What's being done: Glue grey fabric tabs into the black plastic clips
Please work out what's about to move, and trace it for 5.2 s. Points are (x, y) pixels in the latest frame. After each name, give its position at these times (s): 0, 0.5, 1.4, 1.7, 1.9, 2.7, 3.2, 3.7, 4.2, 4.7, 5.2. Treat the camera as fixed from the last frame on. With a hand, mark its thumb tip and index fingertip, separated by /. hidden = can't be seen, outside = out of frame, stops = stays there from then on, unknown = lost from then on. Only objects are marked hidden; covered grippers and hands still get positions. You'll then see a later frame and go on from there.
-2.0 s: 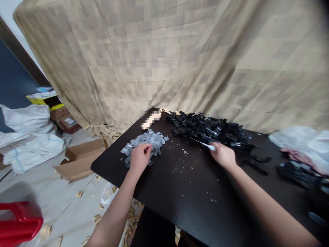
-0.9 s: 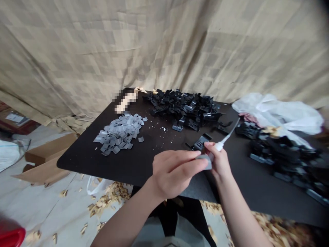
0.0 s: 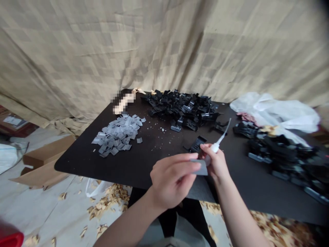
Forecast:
white glue bottle with long nozzle: (214, 148) (213, 151) (200, 155) (223, 133) (225, 134) (221, 136) (221, 136) (224, 132) (204, 159) (203, 164) (202, 165)
black plastic clip: (197, 145) (196, 146) (185, 156) (184, 159) stops
grey fabric tab: (200, 167) (171, 148) (184, 155) (183, 158) (185, 158) (188, 159) (189, 159) (188, 160) (187, 158) stops
left hand: (192, 169)/(201, 167) (175, 148)/(173, 144) (188, 152)/(183, 155) (187, 155)/(183, 157) (189, 157)/(185, 159) (191, 158)/(187, 162) (193, 159)/(188, 162) (191, 158)/(187, 162) (187, 155)/(186, 157) (189, 157)/(187, 160) (185, 152)/(180, 149)
right hand: (201, 145)/(203, 148) (201, 145)/(203, 148) (190, 149)/(194, 155) (223, 133)/(227, 134) (231, 127)/(233, 130) (226, 129)/(229, 132) (225, 128)/(230, 132) (232, 125)/(235, 128) (192, 152)/(192, 158) (191, 157)/(191, 163) (190, 158)/(190, 166)

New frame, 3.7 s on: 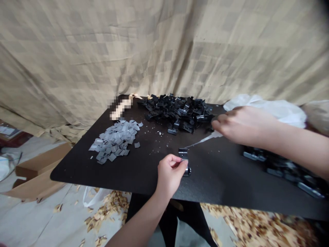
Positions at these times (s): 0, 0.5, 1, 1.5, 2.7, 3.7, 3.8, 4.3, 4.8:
white glue bottle with long nozzle: (217, 134) (200, 160) (199, 166) (198, 167) (197, 169) (197, 172) (204, 170) (187, 145) (176, 130)
black plastic clip: (185, 162) (184, 160) (184, 161) (183, 161) (181, 164) (182, 169) (190, 167) hidden hidden
grey fabric tab: (185, 163) (184, 160) (184, 160) (184, 158) (182, 155) (182, 158) (189, 158) hidden hidden
left hand: (188, 161)/(184, 164) (184, 158)/(183, 160) (186, 159)/(184, 163) (181, 155)/(177, 152) (181, 152)/(179, 148) (190, 158)/(187, 156) (195, 158)/(185, 150) (176, 157)/(176, 162) (149, 151)/(151, 153)
right hand: (224, 126)/(227, 129) (188, 154)/(189, 160) (187, 159)/(188, 165) (187, 160)/(187, 168) (185, 163)/(186, 171) (187, 168)/(189, 176) (195, 165)/(197, 173) (295, 126)/(308, 125) (173, 133)/(174, 128)

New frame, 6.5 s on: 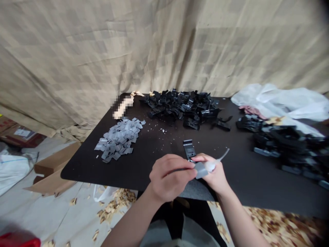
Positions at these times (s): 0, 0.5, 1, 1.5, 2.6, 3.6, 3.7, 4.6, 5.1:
white glue bottle with long nozzle: (210, 167) (212, 165) (206, 166) (240, 126) (229, 137) (236, 132) (224, 151) (210, 168) (208, 171)
black plastic clip: (190, 152) (191, 151) (186, 154) (190, 165) (192, 166) (189, 164) (189, 163) (191, 164) (190, 168)
grey fabric tab: (200, 170) (201, 167) (184, 156) (189, 164) (192, 165) (189, 162) (189, 161) (189, 158) (188, 156)
left hand: (193, 171)/(199, 177) (191, 166)/(198, 169) (188, 156)/(181, 161) (194, 165)/(184, 169) (196, 165)/(187, 170) (191, 162)/(185, 166) (192, 161)/(185, 165) (184, 157)/(183, 158) (185, 155)/(182, 156)
right hand: (193, 168)/(190, 161) (195, 167)/(192, 160) (191, 166)/(188, 158) (230, 128)/(250, 124) (231, 128)/(238, 129) (217, 136)/(230, 143) (207, 146)/(209, 153) (193, 164)/(195, 167) (191, 166)/(193, 170)

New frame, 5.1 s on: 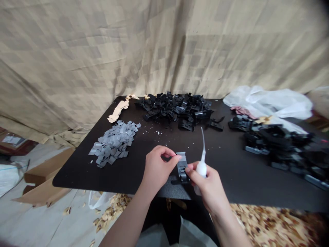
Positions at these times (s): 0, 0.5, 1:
left hand: (178, 156)/(175, 158) (183, 156)/(184, 156) (183, 156)/(186, 159)

